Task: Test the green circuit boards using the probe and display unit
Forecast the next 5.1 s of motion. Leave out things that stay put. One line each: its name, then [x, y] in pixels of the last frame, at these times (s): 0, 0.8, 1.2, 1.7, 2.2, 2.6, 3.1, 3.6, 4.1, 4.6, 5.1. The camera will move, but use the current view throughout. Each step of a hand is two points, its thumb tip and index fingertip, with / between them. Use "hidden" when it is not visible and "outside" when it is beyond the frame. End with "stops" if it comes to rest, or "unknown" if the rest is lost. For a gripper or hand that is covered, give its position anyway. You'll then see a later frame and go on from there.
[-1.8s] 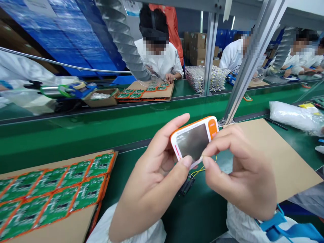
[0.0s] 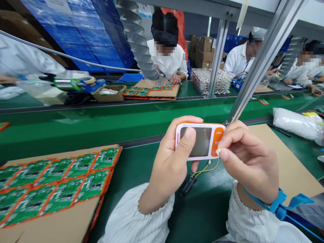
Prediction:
white and orange display unit: [200, 141] [202, 131] [201, 124] [200, 124] [198, 122] [198, 121] [197, 120] [194, 117] [196, 122] [202, 132] [202, 135]
small piece of beige tape: [219, 151] [217, 133] hidden hidden hidden hidden hidden hidden hidden hidden hidden
left hand: [194, 127]/[200, 121] [181, 116]/[199, 111] [185, 113]/[199, 109] [185, 113]/[198, 108] [183, 110]/[197, 104] [183, 111]/[196, 103] [183, 111]/[195, 102] [181, 111]/[190, 102] [177, 114]/[190, 101] [177, 122]/[191, 104] [174, 123]/[191, 105]
right hand: [216, 149]/[221, 154] [215, 132]/[218, 135] [213, 118]/[214, 122] [212, 118]/[213, 121] [212, 118]/[213, 121] [212, 117]/[213, 121] [212, 117]/[213, 120] [224, 108]/[225, 110] [232, 106]/[232, 108] stops

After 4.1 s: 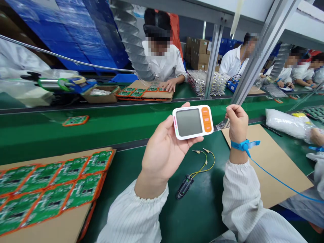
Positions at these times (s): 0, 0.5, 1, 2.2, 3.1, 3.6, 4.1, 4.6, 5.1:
white and orange display unit: [193, 122] [199, 132] [199, 134] [200, 132] [202, 132] [202, 129] [204, 131] stops
small piece of beige tape: hidden hidden hidden [224, 127] [220, 133] [210, 135] [200, 136] [199, 137] [199, 138]
left hand: [175, 115]/[186, 103] [175, 122]/[188, 105] [172, 124]/[188, 106] [180, 123]/[192, 107] [185, 120]/[200, 109] [185, 120]/[196, 106] [189, 128]/[201, 113] [201, 134]/[204, 114] [199, 137]/[203, 114]
right hand: [227, 107]/[227, 109] [227, 108]/[227, 110] [227, 108]/[227, 110] [223, 127]/[223, 130] [221, 135]/[220, 136] [216, 133]/[215, 135] [206, 134]/[203, 140] [206, 135]/[203, 141] [205, 137]/[202, 142]

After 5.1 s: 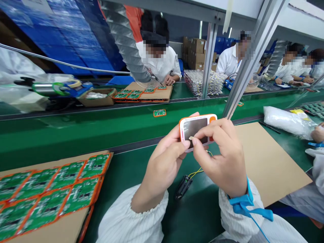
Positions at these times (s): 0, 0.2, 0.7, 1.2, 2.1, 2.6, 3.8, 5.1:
white and orange display unit: [198, 132] [200, 132] [198, 134] [196, 138] [174, 131] [164, 149] stops
white and orange display unit: hidden hidden hidden hidden hidden hidden [193, 117] [309, 226]
black battery holder with yellow probe wires: [183, 187] [183, 187] [183, 187] [183, 187] [183, 187] [183, 187] [215, 175] [192, 202]
small piece of beige tape: [191, 138] [191, 138] [190, 136] hidden hidden hidden hidden [165, 145]
left hand: [192, 138]/[196, 114] [195, 140]/[201, 116] [190, 132]/[197, 116] [189, 134]/[200, 126] [172, 131]/[176, 128] [172, 135]/[169, 131] [191, 112]/[193, 114] outside/[269, 159]
right hand: [198, 137]/[195, 143] [198, 137]/[194, 142] [208, 133]/[205, 130] [220, 133]/[216, 127] [214, 115]/[211, 116] [202, 150]/[203, 150] [207, 140]/[204, 141] [198, 149]/[200, 147]

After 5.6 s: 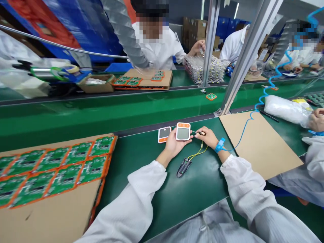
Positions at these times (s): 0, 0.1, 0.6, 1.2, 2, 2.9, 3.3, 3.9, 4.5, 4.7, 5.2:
white and orange display unit: [183, 132] [183, 133] [179, 136] [181, 140] hidden [189, 132] [190, 132] stops
black battery holder with yellow probe wires: [184, 167] [184, 167] [178, 176] [178, 177] [182, 177] [189, 158] stops
left hand: [177, 128]/[187, 128] [178, 128]/[187, 129] [179, 129]/[182, 134] [183, 131]/[185, 138] unknown
right hand: [195, 136]/[196, 134] [195, 136]/[196, 135] [189, 139]/[192, 138] [192, 136]/[192, 137] [194, 138]/[190, 137] [203, 127]/[199, 133] [195, 131]/[195, 137] [196, 131]/[196, 136] stops

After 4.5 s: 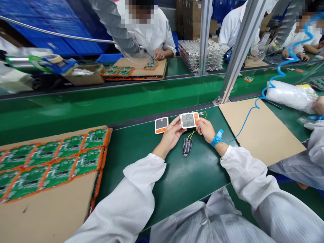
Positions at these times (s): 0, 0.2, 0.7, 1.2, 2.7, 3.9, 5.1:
white and orange display unit: [190, 120] [190, 120] [190, 120] [190, 121] [192, 122] [186, 124] [182, 123]
black battery holder with yellow probe wires: [187, 147] [188, 147] [187, 147] [187, 147] [188, 147] [186, 148] [183, 154]
left hand: [183, 125]/[182, 114] [184, 125]/[182, 114] [183, 126]/[182, 114] [183, 126]/[182, 114] [186, 128]/[185, 116] [181, 124]/[181, 119] [177, 126]/[176, 122]
right hand: [195, 119]/[194, 123] [195, 119]/[194, 123] [195, 119]/[195, 123] [196, 120]/[195, 123] [198, 117]/[200, 125] [197, 119]/[195, 115] [195, 122]/[193, 119]

